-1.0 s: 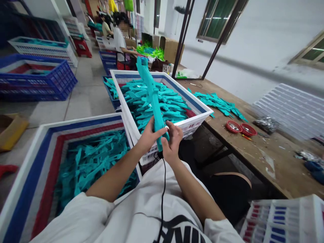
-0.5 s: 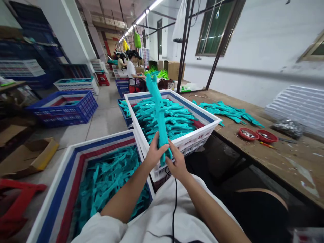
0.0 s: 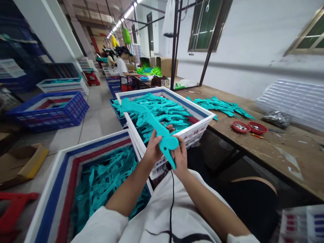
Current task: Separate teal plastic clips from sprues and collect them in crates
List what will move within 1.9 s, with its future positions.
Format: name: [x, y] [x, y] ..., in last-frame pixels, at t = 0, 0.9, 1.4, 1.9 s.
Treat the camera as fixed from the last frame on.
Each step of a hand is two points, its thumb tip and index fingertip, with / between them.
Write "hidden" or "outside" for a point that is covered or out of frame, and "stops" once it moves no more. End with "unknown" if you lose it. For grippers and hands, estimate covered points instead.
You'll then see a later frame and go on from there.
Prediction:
long teal plastic piece: [151, 122] [109, 136] hidden hidden
left hand: [163, 136]/[165, 124] [114, 150]/[106, 146] [173, 115]/[168, 114] [159, 121]/[157, 115]
right hand: [175, 144]/[170, 139] [199, 111]/[196, 115] unknown

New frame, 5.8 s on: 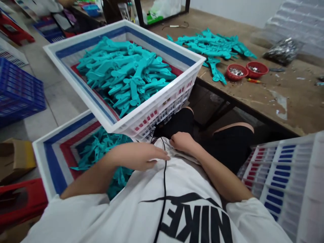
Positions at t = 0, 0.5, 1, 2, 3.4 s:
long teal plastic piece: hidden hidden [142, 49] outside hidden
right hand: [169, 141]/[173, 143] [176, 151]/[174, 149] [143, 84]/[149, 70] [135, 51]/[139, 51] [122, 67]/[114, 53]

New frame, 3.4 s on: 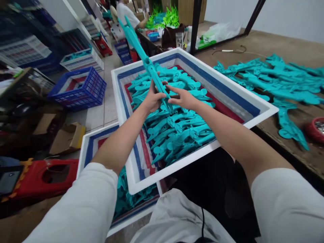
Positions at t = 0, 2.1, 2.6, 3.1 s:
long teal plastic piece: hidden [142, 66] [105, 99] hidden
left hand: [168, 93]/[159, 71] [168, 80]/[161, 72] [144, 73]/[136, 64] [174, 111]/[171, 99]
right hand: [164, 104]/[160, 87] [161, 97]/[154, 79] [175, 95]/[182, 87] [182, 108]/[176, 98]

